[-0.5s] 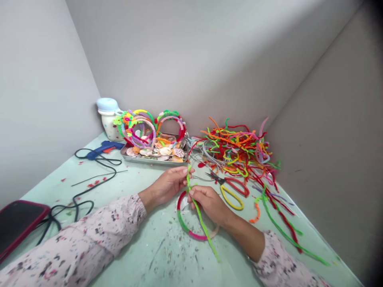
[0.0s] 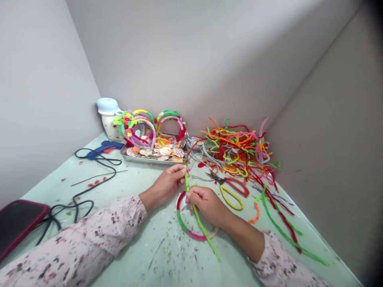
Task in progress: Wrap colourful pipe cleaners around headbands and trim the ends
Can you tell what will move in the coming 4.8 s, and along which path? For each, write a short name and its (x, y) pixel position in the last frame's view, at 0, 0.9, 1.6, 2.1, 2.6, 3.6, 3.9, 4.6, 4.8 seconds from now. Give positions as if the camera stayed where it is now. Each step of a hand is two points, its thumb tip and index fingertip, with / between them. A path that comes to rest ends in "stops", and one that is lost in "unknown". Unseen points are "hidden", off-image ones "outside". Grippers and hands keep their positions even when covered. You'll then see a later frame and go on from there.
lime green pipe cleaner: (197, 214) (197, 215) (196, 199) (196, 194) (194, 196) (191, 183) (189, 181) (187, 179) (187, 177)
right hand: (187, 193)/(188, 204) (187, 195)/(188, 205) (191, 187)/(190, 196) (193, 185)/(192, 195) (190, 186)/(190, 199) (193, 187)/(191, 196) (189, 187)/(189, 199) (188, 189)/(191, 202) (188, 189)/(191, 201)

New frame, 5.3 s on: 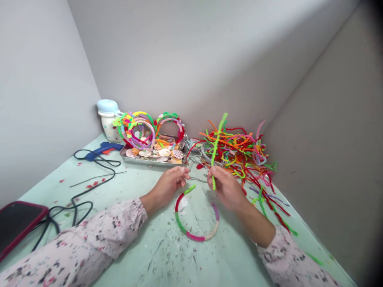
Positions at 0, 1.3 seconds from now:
lime green pipe cleaner: (215, 147) (221, 155)
multicoloured wrapped headband: (197, 214) (200, 194)
left hand: (186, 170)/(190, 171) (189, 177)/(188, 176)
right hand: (210, 169)/(208, 178) (214, 182)/(217, 186)

